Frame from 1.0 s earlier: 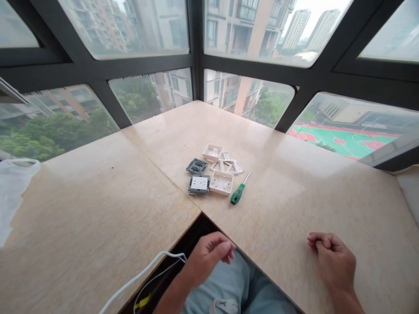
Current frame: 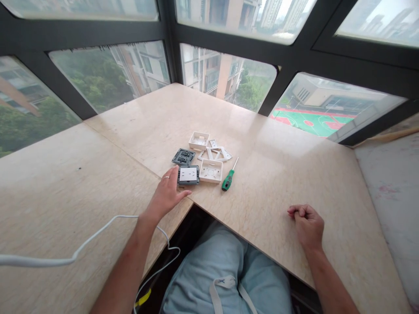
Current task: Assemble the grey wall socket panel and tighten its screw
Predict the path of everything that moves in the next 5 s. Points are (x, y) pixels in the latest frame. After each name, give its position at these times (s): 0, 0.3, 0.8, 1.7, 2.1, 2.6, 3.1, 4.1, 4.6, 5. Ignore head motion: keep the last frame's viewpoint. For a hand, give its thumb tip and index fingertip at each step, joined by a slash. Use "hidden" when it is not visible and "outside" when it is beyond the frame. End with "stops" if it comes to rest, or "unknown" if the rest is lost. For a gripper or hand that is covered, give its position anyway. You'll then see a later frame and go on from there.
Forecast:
white plastic mounting box: (211, 171) (211, 171) (211, 171) (211, 171) (211, 171) (211, 171) (211, 171) (212, 172) (223, 171) (269, 187)
left hand: (189, 190)/(179, 166) (189, 189)/(181, 165) (196, 185)/(180, 163) (201, 185)/(180, 162) (199, 183)/(179, 160) (197, 182)/(179, 161) (199, 183)/(194, 165) (205, 178)/(207, 179) (215, 179)/(217, 180) (261, 197)/(264, 197)
right hand: (295, 213)/(301, 218) (295, 214)/(300, 218) (294, 213)/(299, 217) (295, 214)/(296, 216) (294, 214)/(295, 215) (294, 215)/(294, 215) (294, 215)/(292, 214) (294, 214)/(291, 213) (295, 214)/(291, 213) (300, 220)/(295, 219)

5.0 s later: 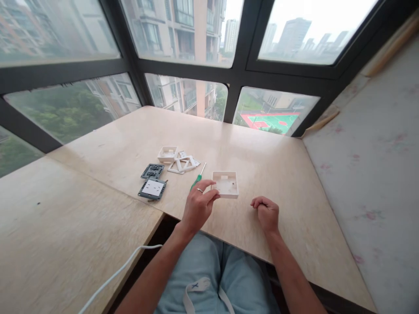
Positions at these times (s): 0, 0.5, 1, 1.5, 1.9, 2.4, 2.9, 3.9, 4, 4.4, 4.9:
white plastic mounting box: (225, 184) (249, 200) (249, 201) (245, 204) stops
grey socket panel with white face: (153, 188) (153, 188) (153, 188) (153, 188) (153, 188) (153, 188) (152, 190) (181, 171) (185, 173) (244, 186) (264, 200)
left hand: (217, 194)/(219, 194) (241, 207)/(245, 208) (241, 210)/(242, 201) (233, 204)/(236, 205) (233, 205)/(236, 206) (232, 205)/(236, 205) (229, 199)/(233, 197) (234, 209)/(238, 208) (234, 210)/(238, 208) (227, 201)/(229, 201) (238, 210)/(234, 196)
right hand: (259, 208)/(255, 208) (274, 204)/(274, 203) (271, 205)/(273, 204) (269, 205)/(275, 207) (269, 206)/(278, 211) (231, 196)/(234, 197) (149, 201)/(149, 179) (173, 177)/(189, 161) (179, 177)/(193, 163) (252, 187)/(246, 175) (259, 200)/(272, 188)

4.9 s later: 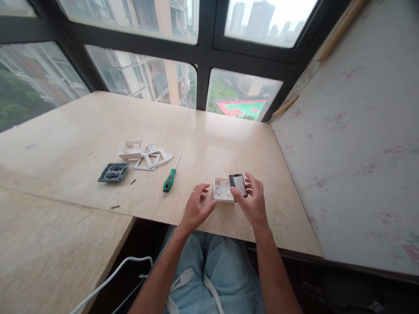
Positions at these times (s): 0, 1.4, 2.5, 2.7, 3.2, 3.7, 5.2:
white plastic mounting box: (224, 189) (222, 197) (229, 197) stops
grey socket panel with white face: (238, 186) (228, 191) (231, 196) stops
left hand: (214, 200)/(210, 186) (225, 201)/(220, 181) (230, 211)/(224, 184) (230, 211)/(224, 184) (230, 210)/(224, 184) (227, 202)/(224, 184) (226, 201)/(223, 183)
right hand: (233, 187)/(245, 173) (226, 192)/(236, 180) (236, 206)/(237, 187) (235, 207)/(236, 188) (235, 207)/(237, 189) (236, 208)/(237, 189) (233, 213)/(237, 190)

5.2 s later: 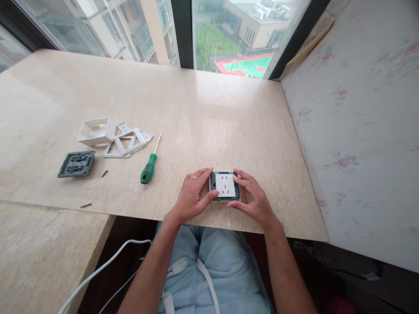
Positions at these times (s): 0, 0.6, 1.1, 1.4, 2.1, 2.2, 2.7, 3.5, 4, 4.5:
left hand: (218, 191)/(215, 168) (219, 194)/(214, 170) (218, 194)/(214, 170) (218, 194)/(214, 171) (221, 195)/(213, 171) (221, 195)/(213, 171) (221, 195)/(212, 171) (220, 197)/(218, 174) (222, 197)/(218, 175) (224, 198)/(219, 176)
right hand: (227, 204)/(232, 177) (227, 203)/(231, 180) (228, 200)/(230, 181) (227, 199)/(231, 179) (228, 197)/(232, 178) (228, 198)/(231, 178) (229, 197)/(232, 178) (228, 198)/(231, 176) (228, 198)/(231, 176) (231, 196)/(235, 175)

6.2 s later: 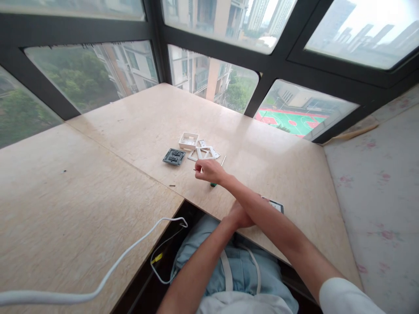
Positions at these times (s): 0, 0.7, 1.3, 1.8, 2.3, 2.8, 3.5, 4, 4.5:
small metal screw: (195, 170) (292, 202) (290, 210) (285, 206) (285, 208) (284, 211) stops
right hand: (198, 173)/(196, 172) (297, 202)/(293, 199) (295, 209)/(292, 206) (289, 209)/(287, 204) (288, 212)/(288, 206) (287, 214)/(288, 208) (285, 215)/(285, 215) (288, 215)/(287, 210) (289, 214)/(284, 213)

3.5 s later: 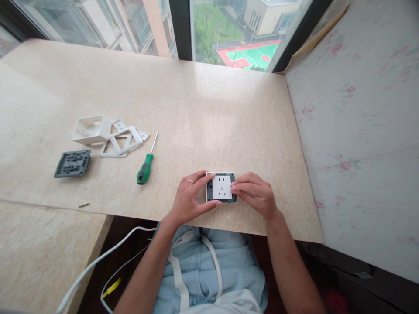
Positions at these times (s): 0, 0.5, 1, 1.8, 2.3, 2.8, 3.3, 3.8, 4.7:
grey socket panel with white face: (222, 188) (222, 188) (222, 188) (221, 189) (221, 189) (217, 191) (211, 198) (219, 191) (221, 188)
green-handled screwdriver: (147, 162) (147, 162) (147, 162) (147, 162) (147, 162) (147, 162) (150, 166) (168, 138) (270, 168)
right hand: (234, 190)/(230, 192) (236, 189)/(233, 184) (237, 187)/(232, 188) (259, 178)/(255, 174) outside (132, 186)/(112, 182) (146, 172)/(146, 177) (157, 149)/(154, 118) (270, 173)/(276, 148)

